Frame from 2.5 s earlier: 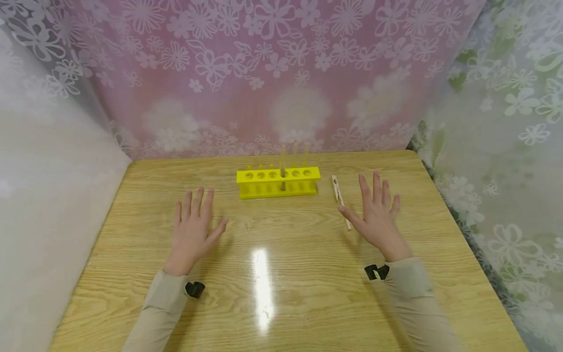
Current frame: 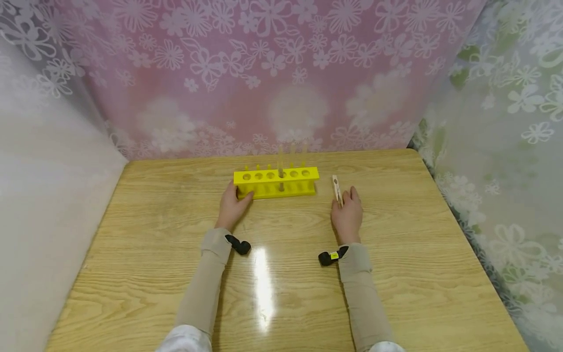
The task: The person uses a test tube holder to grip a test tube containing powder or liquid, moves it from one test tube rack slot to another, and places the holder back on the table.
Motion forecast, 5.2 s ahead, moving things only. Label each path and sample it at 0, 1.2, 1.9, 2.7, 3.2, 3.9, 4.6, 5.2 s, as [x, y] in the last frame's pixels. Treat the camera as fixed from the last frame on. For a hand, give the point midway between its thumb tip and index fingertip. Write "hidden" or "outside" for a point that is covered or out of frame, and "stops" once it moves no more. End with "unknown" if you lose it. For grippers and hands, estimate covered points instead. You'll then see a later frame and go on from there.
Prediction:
wooden test tube holder: [340, 196] [343, 194] [348, 190] [348, 179] [342, 173] [325, 163] [312, 155] [299, 154]
right hand: [345, 195] [347, 198] [348, 198] [349, 183] [343, 177] [329, 171] [317, 165] [304, 162]

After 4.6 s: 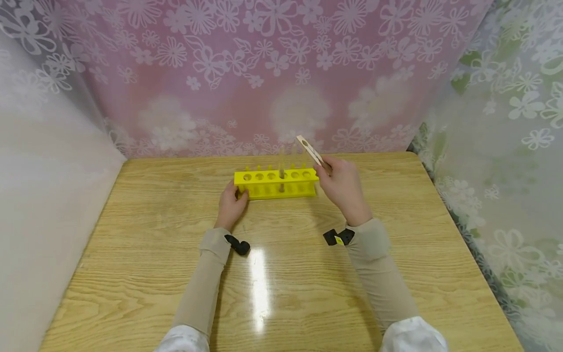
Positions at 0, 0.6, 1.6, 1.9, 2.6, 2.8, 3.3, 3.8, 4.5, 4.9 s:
wooden test tube holder: [316, 156] [303, 155] [295, 162] [295, 163] [294, 172] [293, 173] [293, 174] [294, 175] [296, 173] [297, 172]
right hand: [319, 166] [306, 163] [302, 169] [302, 170] [302, 175] [302, 180] [304, 183] stops

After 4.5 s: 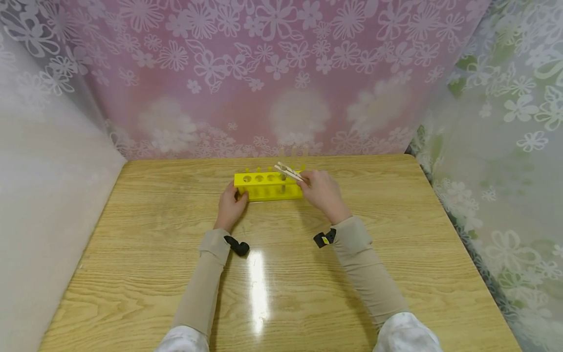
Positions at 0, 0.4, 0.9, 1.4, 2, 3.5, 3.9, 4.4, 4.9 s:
wooden test tube holder: [296, 175] [297, 174] [299, 172] [302, 167] [305, 162] [311, 166] [310, 170] [309, 174] [307, 177]
glass test tube with brownish contents: [283, 178] [285, 176] [286, 172] [287, 167] [289, 161] [297, 167] [296, 171] [296, 176] [294, 178]
right hand: [305, 186] [305, 184] [307, 182] [308, 174] [311, 168] [319, 173] [318, 178] [316, 182] [314, 186]

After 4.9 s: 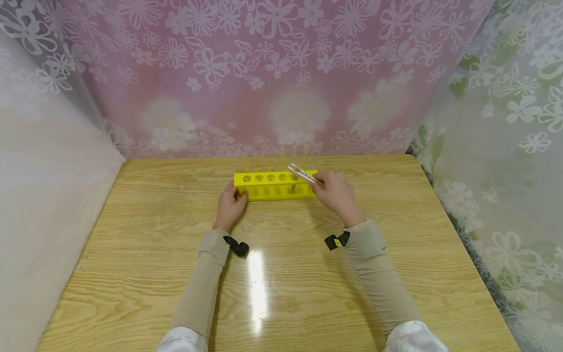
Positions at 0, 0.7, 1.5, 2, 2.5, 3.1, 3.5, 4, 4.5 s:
wooden test tube holder: [307, 177] [306, 178] [307, 176] [308, 174] [309, 171] [312, 165] [320, 160] [339, 163] [349, 178]
right hand: [315, 186] [313, 185] [315, 182] [317, 178] [317, 175] [320, 170] [326, 167] [342, 167] [349, 180]

